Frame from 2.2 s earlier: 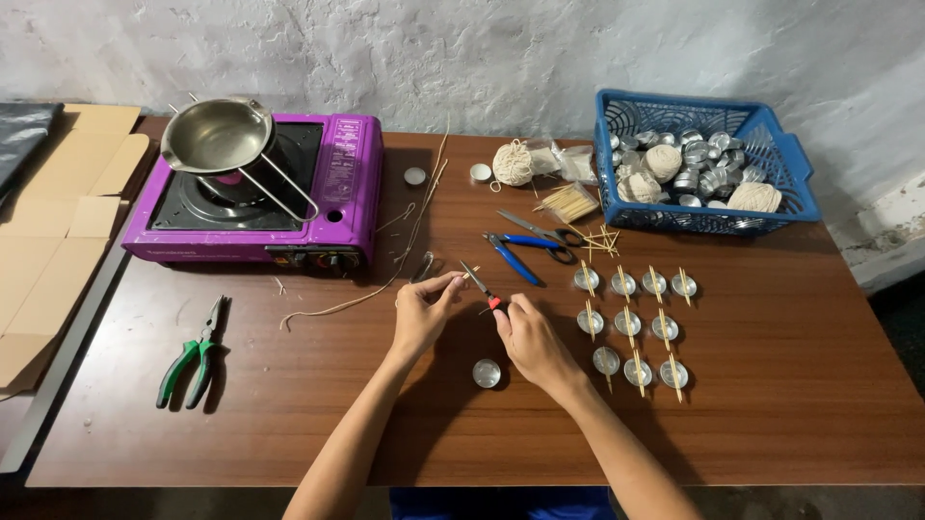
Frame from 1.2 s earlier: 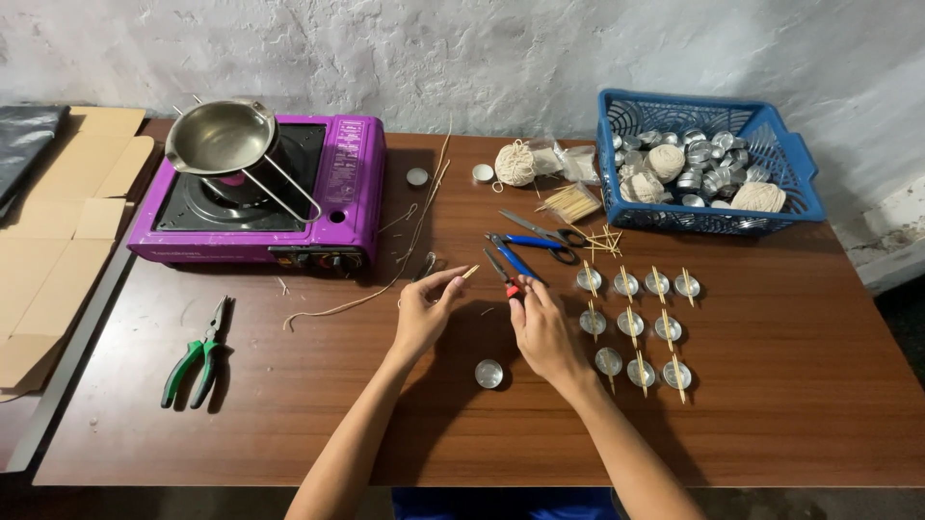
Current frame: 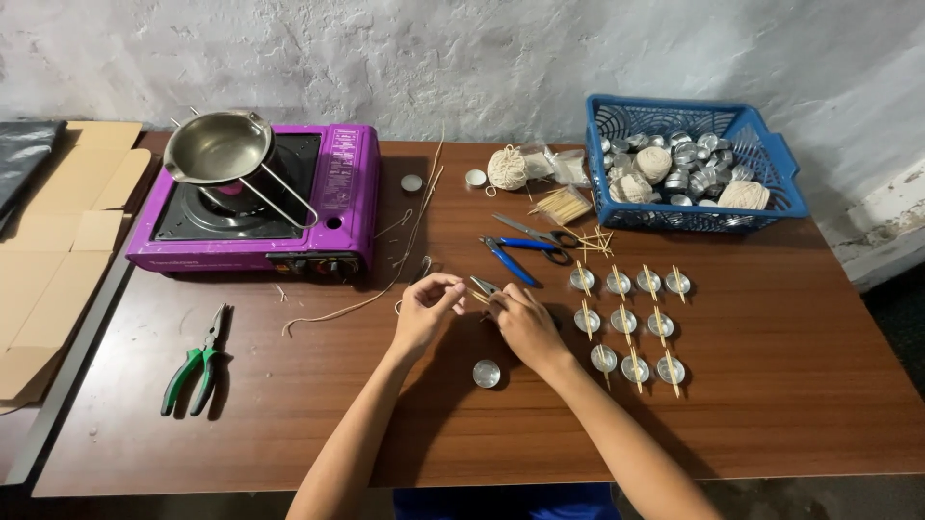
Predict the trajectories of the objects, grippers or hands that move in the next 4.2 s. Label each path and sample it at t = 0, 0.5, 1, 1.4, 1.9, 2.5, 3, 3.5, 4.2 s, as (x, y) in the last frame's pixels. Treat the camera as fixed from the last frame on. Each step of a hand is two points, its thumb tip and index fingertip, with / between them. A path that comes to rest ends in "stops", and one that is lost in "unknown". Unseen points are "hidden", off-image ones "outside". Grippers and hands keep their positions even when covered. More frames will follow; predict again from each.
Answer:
wooden stick wick holder: (477, 296) (483, 287) (494, 298) (498, 300) (500, 301) (505, 304) (504, 303) (500, 300) (496, 301)
left hand: (463, 286)/(463, 282) (467, 289)/(466, 286) (478, 303)/(476, 300) (481, 304)/(480, 300) (483, 304)/(482, 301) (488, 306)/(487, 308) (490, 306)/(490, 304) stops
right hand: (497, 316)/(494, 311) (519, 295)/(514, 291) (511, 295)/(508, 290) (511, 294)/(510, 291) (510, 297)/(509, 292) (503, 301)/(501, 299) (497, 304)/(495, 294) (497, 303)/(495, 301) (497, 301)/(491, 301)

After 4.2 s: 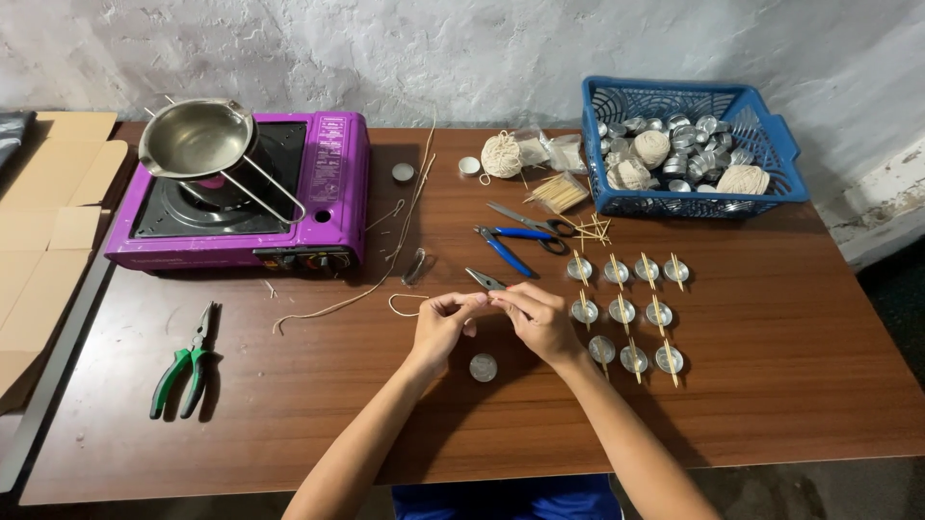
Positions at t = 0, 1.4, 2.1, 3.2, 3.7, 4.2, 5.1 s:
wooden stick wick holder: (491, 296) (489, 300) (488, 330) (483, 367) stops
left hand: (490, 295)/(490, 298) (479, 299)/(480, 303) (479, 321)/(476, 316) (481, 352)/(479, 349) (480, 351)/(481, 344) (479, 352)/(478, 342) (464, 385)/(463, 358)
right hand: (492, 295)/(486, 296) (495, 307)/(492, 302) (496, 346)/(493, 337) (485, 394)/(486, 382) (480, 394)/(481, 381) (490, 393)/(489, 377) (492, 388)/(486, 362)

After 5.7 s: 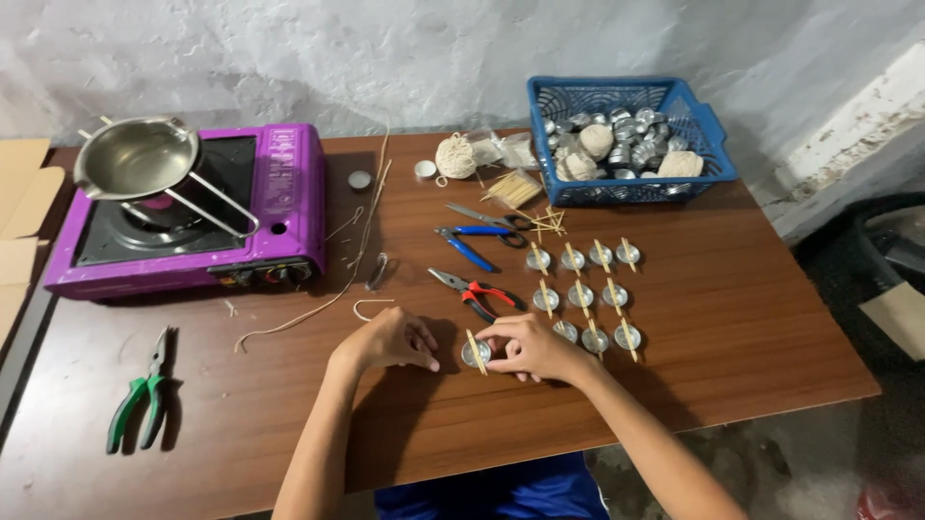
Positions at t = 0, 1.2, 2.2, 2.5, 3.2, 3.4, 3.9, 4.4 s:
wooden stick wick holder: (476, 352) (652, 288) (639, 286) stops
aluminium tealight cup: (476, 352) (652, 289) (639, 286) stops
left hand: (431, 370)/(430, 352) (449, 302)/(438, 317) (458, 299)/(448, 307) (453, 301)/(444, 306) (448, 300)/(439, 306) (447, 300)/(439, 306) (450, 296)/(443, 302) (393, 257)/(394, 242)
right hand: (489, 365)/(480, 343) (661, 304)/(652, 280) (664, 159)/(658, 153) (618, 177)/(620, 166) (615, 139)/(620, 160) (624, 156)/(623, 149) (627, 143)/(620, 141) (515, 264)/(505, 258)

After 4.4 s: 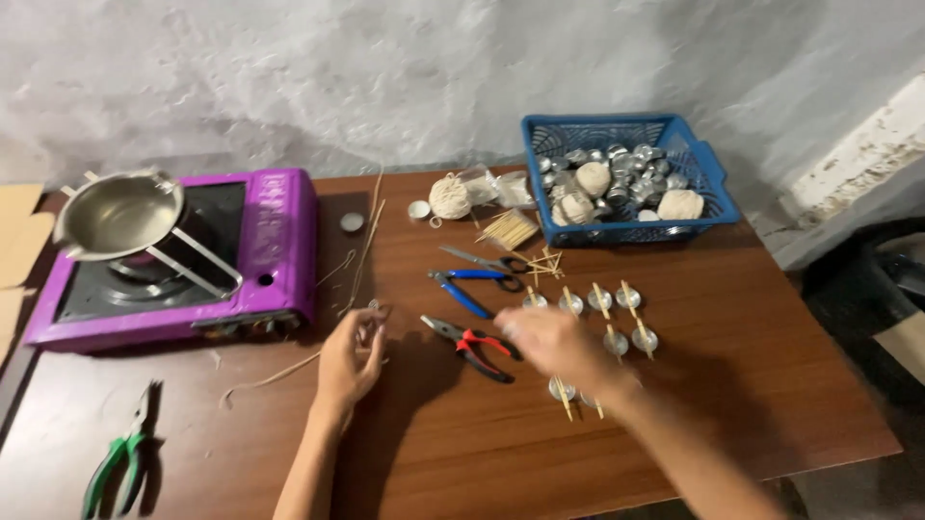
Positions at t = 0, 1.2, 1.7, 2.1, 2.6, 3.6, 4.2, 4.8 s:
black-handled scissors: (488, 263) (488, 263) (475, 271) (481, 262) (489, 252) (429, 374) (430, 380) (486, 277)
short piece of wick string: hidden (369, 364) (377, 362) (369, 362) (374, 374) (404, 350) (410, 355) (374, 351)
left hand: (380, 331)/(381, 316) (369, 378)/(355, 365) (371, 372)/(357, 370) (368, 367)/(355, 366) (360, 391)/(347, 380) (404, 358)/(403, 352) (409, 360)/(410, 354) (376, 374)/(367, 366)
right hand: (507, 335)/(496, 328) (490, 291)/(483, 276) (495, 296)/(493, 276) (500, 280)/(499, 263) (513, 271)/(510, 256) (435, 409)/(424, 384) (433, 410)/(446, 405) (511, 304)/(499, 280)

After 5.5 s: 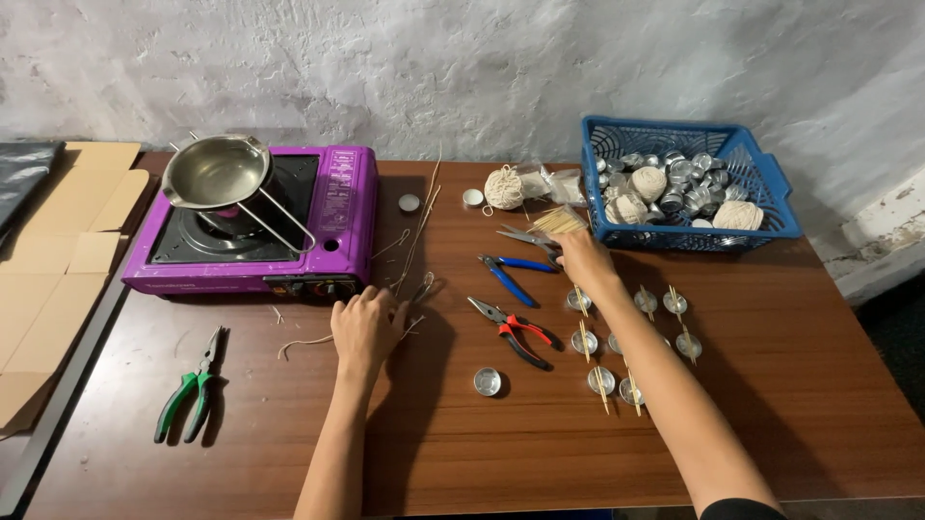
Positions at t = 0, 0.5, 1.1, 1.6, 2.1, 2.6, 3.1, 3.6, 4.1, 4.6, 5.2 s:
small clear plastic bag: (423, 287) (422, 283) (452, 279) (449, 299) (446, 301) (447, 301) (449, 306) (445, 306) (443, 305) (446, 302) (451, 304)
left hand: (405, 308)/(392, 308) (413, 294)/(409, 292) (444, 297)/(448, 287) (461, 307)/(453, 300) (459, 305)/(445, 307) (453, 303)/(447, 298) (449, 301)/(442, 305) (450, 303)/(437, 309) (447, 304)/(433, 310) (463, 315)/(435, 300) (454, 307)/(449, 283)
right hand: (556, 264)/(550, 251) (553, 268)/(553, 247) (470, 297)/(475, 275) (465, 306)/(460, 295) (462, 307)/(458, 296) (465, 301)/(462, 291) (462, 299)/(458, 286) (455, 323)/(449, 302) (462, 326)/(452, 307) (465, 322)/(456, 300) (466, 310)/(462, 291)

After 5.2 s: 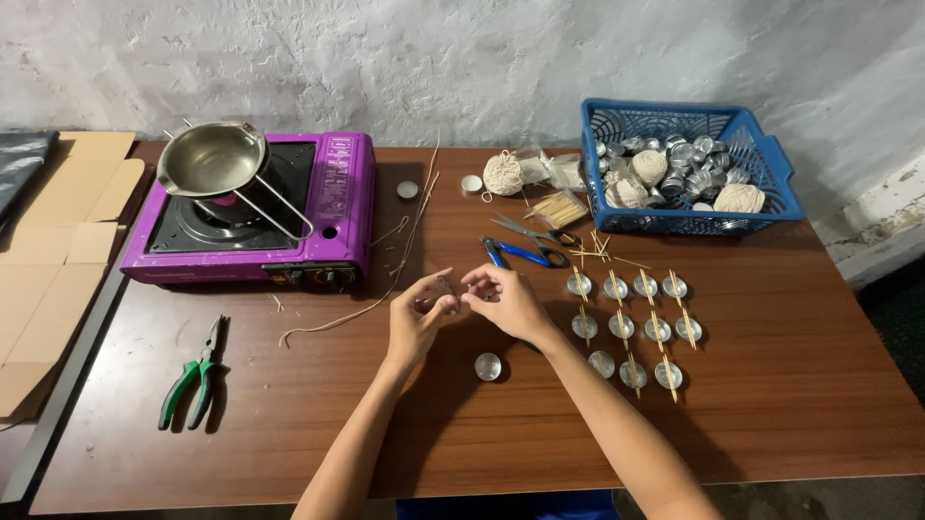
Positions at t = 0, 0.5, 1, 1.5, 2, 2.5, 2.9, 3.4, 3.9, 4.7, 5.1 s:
left hand: (455, 294)/(450, 271) (453, 294)/(442, 279) (459, 294)/(457, 278) (451, 294)/(446, 287) (445, 289)/(440, 287) (437, 287)/(436, 286) (454, 291)/(454, 282) (457, 294)/(454, 283) (439, 286)/(439, 282) (441, 289)/(444, 291) (457, 292)/(440, 256)

